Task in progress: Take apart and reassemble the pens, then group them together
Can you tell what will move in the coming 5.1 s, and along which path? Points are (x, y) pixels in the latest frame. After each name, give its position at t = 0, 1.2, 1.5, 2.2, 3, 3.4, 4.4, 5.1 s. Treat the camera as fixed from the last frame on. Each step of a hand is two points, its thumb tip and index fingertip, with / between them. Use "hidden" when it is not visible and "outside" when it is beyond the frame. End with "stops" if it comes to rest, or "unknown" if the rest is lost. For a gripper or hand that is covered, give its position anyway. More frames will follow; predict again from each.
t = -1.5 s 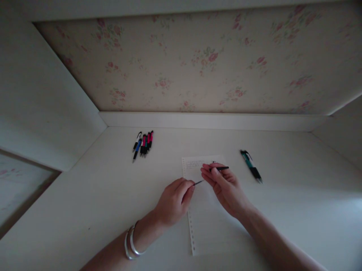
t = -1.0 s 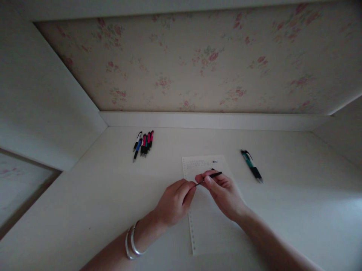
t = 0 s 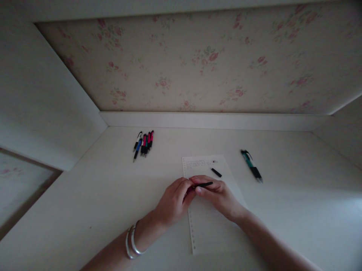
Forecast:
purple pen: (189, 190) (190, 186) (190, 184) (191, 181) (190, 185) stops
black pen barrel section: (204, 184) (199, 180) (200, 179) (202, 177) (200, 182) stops
left hand: (196, 191)/(198, 187) (195, 189)/(197, 181) (194, 188)/(198, 178) (191, 185)/(195, 180) (194, 186)/(194, 183) stops
right hand: (196, 189)/(192, 186) (200, 181)/(198, 180) (201, 179)/(200, 179) (203, 176)/(201, 177) (197, 183)/(199, 187) (199, 184)/(195, 183) (199, 182)/(195, 181) (200, 181)/(199, 181)

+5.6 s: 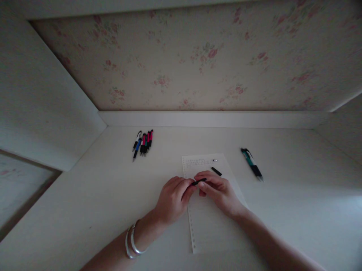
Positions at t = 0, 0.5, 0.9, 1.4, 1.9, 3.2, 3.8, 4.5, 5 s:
purple pen: (189, 186) (189, 186) (190, 186) (190, 186) (185, 179) (186, 182) (186, 183) stops
black pen barrel section: (199, 181) (199, 181) (200, 182) (199, 183) (191, 173) (194, 176) (194, 176) (195, 177) (196, 179)
black pen grip sleeve: (216, 172) (216, 172) (216, 172) (216, 172) hidden (212, 172) (205, 169) (210, 168) (207, 172)
left hand: (195, 187)/(196, 185) (195, 187)/(197, 186) (196, 188)/(197, 187) (195, 188)/(196, 188) (187, 180)/(189, 180) (190, 182)/(191, 183) (191, 182)/(192, 183) stops
right hand: (199, 183)/(197, 184) (198, 185)/(193, 178) (198, 185)/(196, 189) (198, 187)/(194, 181) (207, 176)/(203, 171) (212, 165)/(211, 163) (208, 174)/(207, 169) (209, 172)/(208, 168) (205, 176)/(203, 172)

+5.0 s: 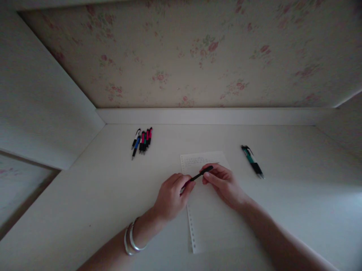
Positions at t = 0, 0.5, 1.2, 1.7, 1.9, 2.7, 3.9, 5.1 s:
black pen grip sleeve: (206, 170) (195, 175) (191, 175) (191, 175) (192, 175) (196, 177) stops
silver pen tip cone: (215, 160) (215, 160) (215, 160) (215, 160) (221, 165) (199, 173) (203, 175) (203, 176)
left hand: (193, 183)/(194, 182) (193, 184)/(196, 172) (192, 183)/(189, 173) (190, 180)/(191, 178) (190, 180)/(192, 178) (193, 183)/(194, 180) stops
right hand: (205, 174)/(203, 170) (197, 185)/(195, 169) (217, 164)/(217, 159) (219, 163)/(219, 160) (221, 164)/(217, 162) (204, 174)/(199, 171) (201, 178)/(198, 169) (201, 179)/(197, 176)

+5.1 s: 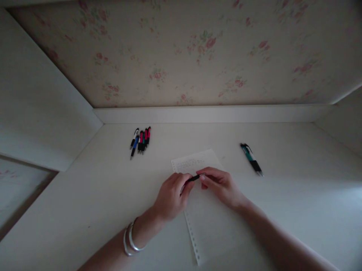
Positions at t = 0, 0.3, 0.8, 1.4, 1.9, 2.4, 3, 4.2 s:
purple pen: (187, 181) (187, 182) (194, 177) (197, 179) (198, 182) (199, 182) (197, 181) (219, 168)
black pen grip sleeve: (195, 178) (195, 177) (202, 172) (206, 172) (208, 176) (210, 175) (207, 174) (227, 158)
silver pen tip cone: (201, 175) (202, 174) hidden hidden hidden hidden hidden (232, 152)
left hand: (192, 183)/(194, 179) (193, 183)/(194, 180) (190, 179)/(192, 184) (192, 180)/(193, 190) (195, 181)/(193, 195) (197, 185)/(197, 192) (195, 187)/(193, 188) (207, 212)/(211, 207)
right hand: (200, 178)/(196, 175) (201, 176)/(197, 176) (208, 167)/(205, 168) (212, 167)/(208, 168) (214, 171)/(210, 174) (216, 170)/(211, 171) (214, 168)/(207, 168) (219, 158)/(223, 147)

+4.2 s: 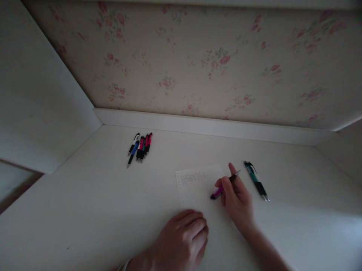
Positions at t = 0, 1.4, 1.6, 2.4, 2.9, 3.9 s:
purple pen: (223, 188) (232, 201) (218, 183) (209, 177) (210, 178) (225, 179)
black pen grip sleeve: (232, 178) hidden hidden hidden hidden (207, 172)
silver pen tip cone: (238, 172) (202, 182) (189, 179) (193, 182) (196, 183) (206, 170)
left hand: (208, 240)/(213, 234) (210, 247)/(211, 246) (211, 248)/(212, 246) (211, 247)/(212, 247) (212, 246)/(212, 247) (208, 235)/(207, 217)
right hand: (224, 178)/(227, 164) (215, 183)/(208, 196) (197, 175)/(198, 187) (198, 176)/(197, 182) (199, 176)/(199, 182) (207, 162)/(205, 167)

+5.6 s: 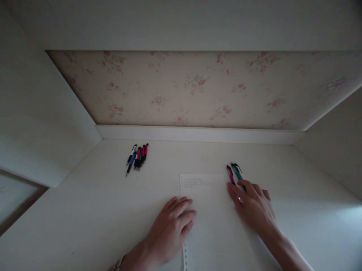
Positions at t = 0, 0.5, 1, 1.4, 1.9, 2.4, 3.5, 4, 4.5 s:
blue pen: (131, 163) (131, 163) (131, 162) (128, 163) (190, 182) (187, 181) (185, 181) (184, 183) (186, 186)
left hand: (193, 221)/(199, 215) (134, 167)/(127, 169) (132, 170)/(128, 169) (124, 175)/(125, 169) (185, 193)/(184, 184) (189, 194)/(190, 190) (188, 196)/(189, 192) (187, 198)/(188, 195) (189, 202)/(190, 198)
right hand: (232, 190)/(230, 185) (230, 192)/(226, 189) (229, 193)/(225, 191) (233, 191)/(229, 186) (202, 193)/(196, 186) (199, 194)/(194, 193) (197, 201)/(192, 202) (198, 204)/(193, 206) (197, 206)/(192, 207)

